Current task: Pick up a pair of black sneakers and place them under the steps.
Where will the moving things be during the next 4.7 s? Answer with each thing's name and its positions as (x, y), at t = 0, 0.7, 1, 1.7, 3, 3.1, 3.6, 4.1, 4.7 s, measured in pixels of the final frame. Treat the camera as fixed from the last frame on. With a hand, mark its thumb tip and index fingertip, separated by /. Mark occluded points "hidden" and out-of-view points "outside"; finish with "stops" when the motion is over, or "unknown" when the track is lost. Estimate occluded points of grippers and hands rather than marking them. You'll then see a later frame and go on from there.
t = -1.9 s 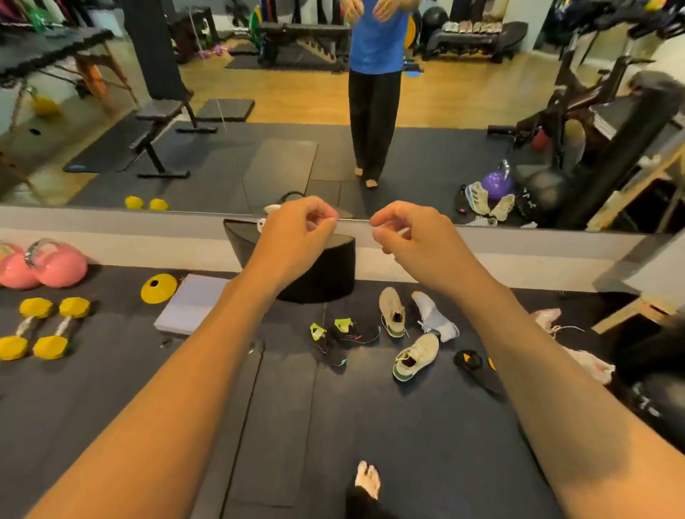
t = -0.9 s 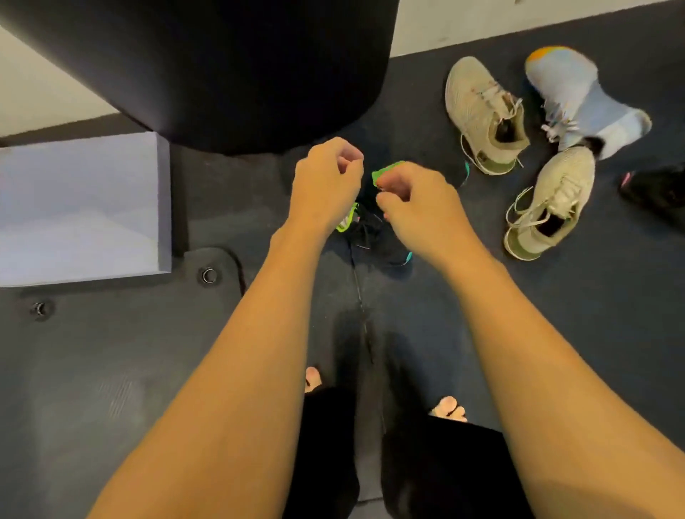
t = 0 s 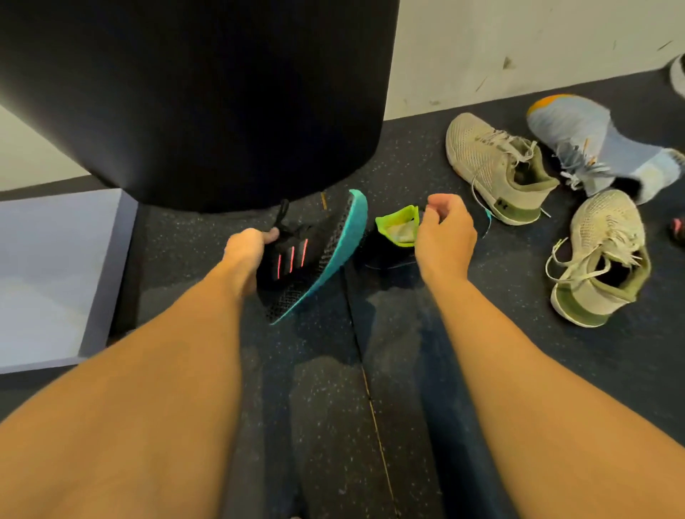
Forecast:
black sneaker with lime-green collar: (310, 257) (319, 243) (311, 243) (327, 251) hidden hidden hidden hidden hidden
black sneaker with lime-green collar: (396, 235) (401, 242) (430, 222) (397, 261) hidden hidden hidden hidden hidden
left hand: (280, 233)/(281, 239) (307, 241)/(301, 252) (319, 269)/(306, 265) (333, 286)/(328, 267) unknown
right hand: (434, 210)/(428, 197) (389, 259)/(401, 272) (463, 216)/(445, 222) (383, 308)/(397, 297) unknown

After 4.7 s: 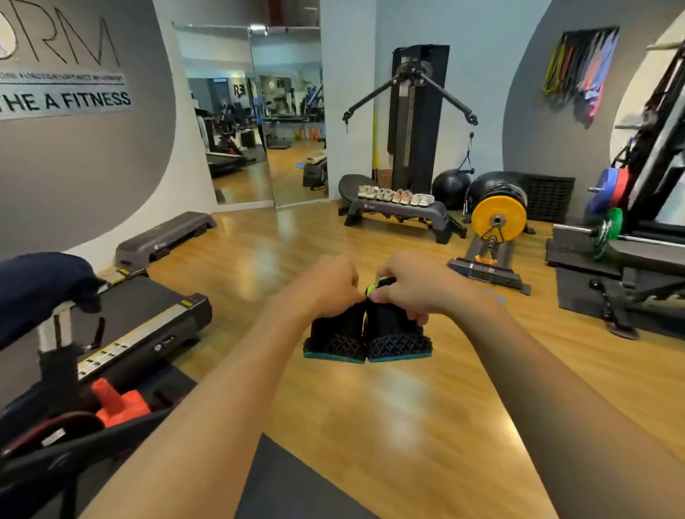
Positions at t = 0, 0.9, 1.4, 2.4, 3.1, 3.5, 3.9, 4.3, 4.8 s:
black sneaker with lime-green collar: (336, 332) (330, 180) (334, 166) (345, 166) (355, 178) (355, 202) (357, 215) stops
black sneaker with lime-green collar: (395, 333) (349, 178) (347, 163) (354, 163) (361, 175) (361, 198) (362, 214) stops
left hand: (361, 294)/(350, 299) (346, 176)/(337, 176) (344, 163)/(339, 165) (348, 171)/(350, 169) (355, 183)/(356, 182) (353, 205)/(356, 205) (354, 221)/(357, 219) stops
right hand: (374, 292)/(387, 298) (347, 173)/(350, 173) (345, 161)/(347, 162) (352, 169)/(353, 167) (360, 180)/(361, 179) (360, 203)/(360, 201) (361, 221)/(361, 218) (362, 225)/(362, 222) (363, 223)/(365, 222)

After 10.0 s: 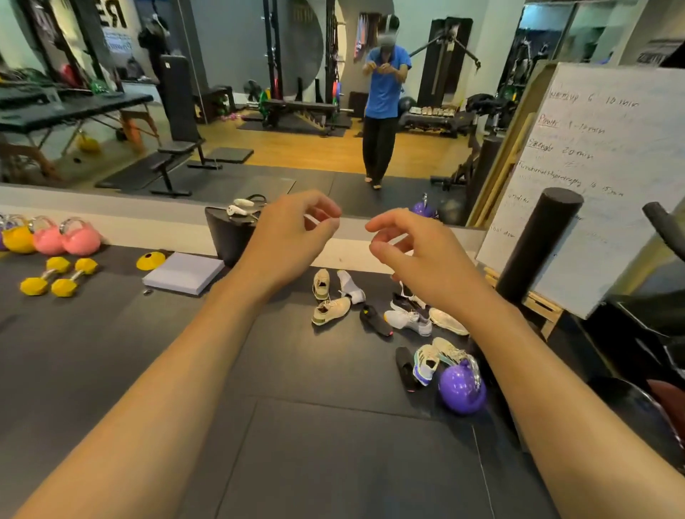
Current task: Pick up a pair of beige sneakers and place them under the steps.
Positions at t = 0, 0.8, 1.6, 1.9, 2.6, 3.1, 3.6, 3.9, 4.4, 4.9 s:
beige sneaker with olive heel: (321, 284) (321, 284) (321, 284) (321, 284) (321, 282) (308, 284) (324, 183) (335, 112) (377, 65) (432, 114)
beige sneaker with olive heel: (331, 311) (331, 311) (331, 311) (334, 308) (333, 299) (328, 298) (346, 189) (363, 120) (415, 78) (478, 149)
left hand: (339, 213)/(343, 209) (316, 176)/(319, 177) (312, 277)/(317, 276) (317, 297)/(321, 296) (323, 291)/(322, 290) (309, 289)/(305, 287) (320, 190)/(318, 190) (329, 127)/(323, 128) (357, 90)/(355, 87) (423, 114)/(426, 112)
right hand: (371, 240)/(364, 226) (326, 184)/(324, 181) (317, 287)/(316, 285) (310, 310)/(315, 311) (320, 286)/(326, 287) (320, 285)/(321, 288) (328, 187)/(332, 188) (337, 127)/(342, 130) (362, 94)/(364, 96) (418, 127)/(415, 133)

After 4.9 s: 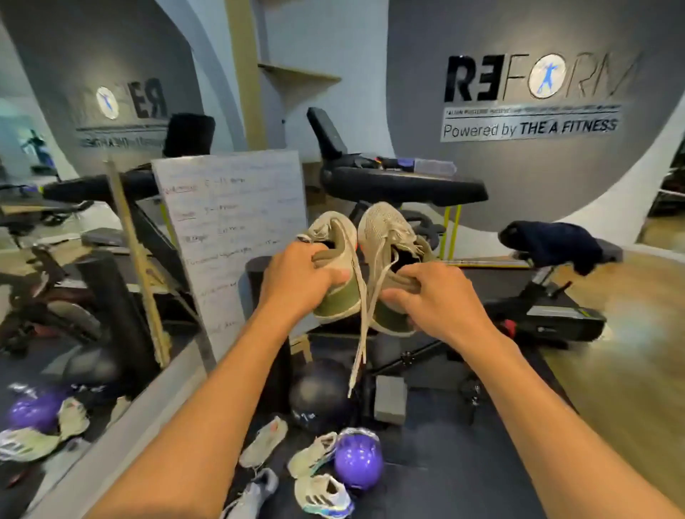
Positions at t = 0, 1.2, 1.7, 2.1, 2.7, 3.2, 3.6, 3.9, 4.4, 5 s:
beige sneaker with olive heel: (332, 265) outside outside outside outside outside outside outside outside outside
beige sneaker with olive heel: (392, 268) outside outside outside outside outside outside outside outside outside
left hand: (349, 273)/(342, 267) outside outside outside outside outside outside outside outside outside
right hand: (380, 290)/(401, 300) outside outside outside outside outside outside outside outside outside

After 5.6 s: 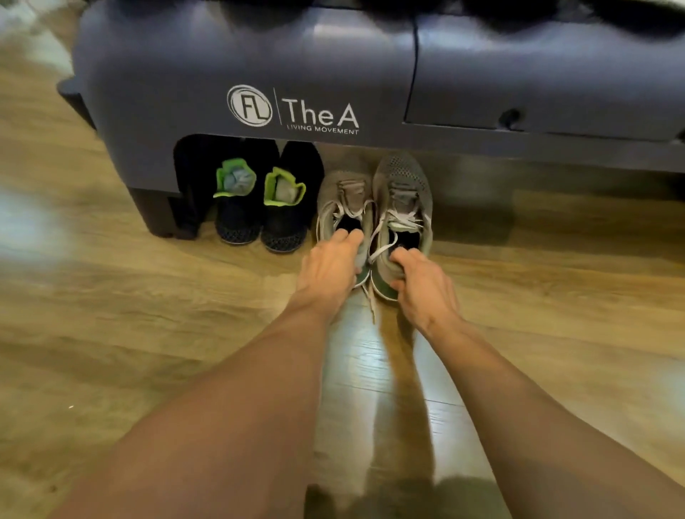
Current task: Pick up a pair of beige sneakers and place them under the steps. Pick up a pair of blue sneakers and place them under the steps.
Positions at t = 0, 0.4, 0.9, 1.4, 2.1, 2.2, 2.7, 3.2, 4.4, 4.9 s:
beige sneaker with olive heel: (346, 219) (347, 197) (351, 192) hidden hidden hidden hidden hidden hidden hidden
beige sneaker with olive heel: (401, 219) (396, 203) (401, 197) hidden hidden hidden hidden hidden hidden hidden
left hand: (351, 260)/(354, 252) (342, 238)/(352, 216) (363, 238)/(356, 204) unknown
right hand: (405, 284)/(387, 269) (389, 246)/(375, 232) (396, 237)/(396, 206) unknown

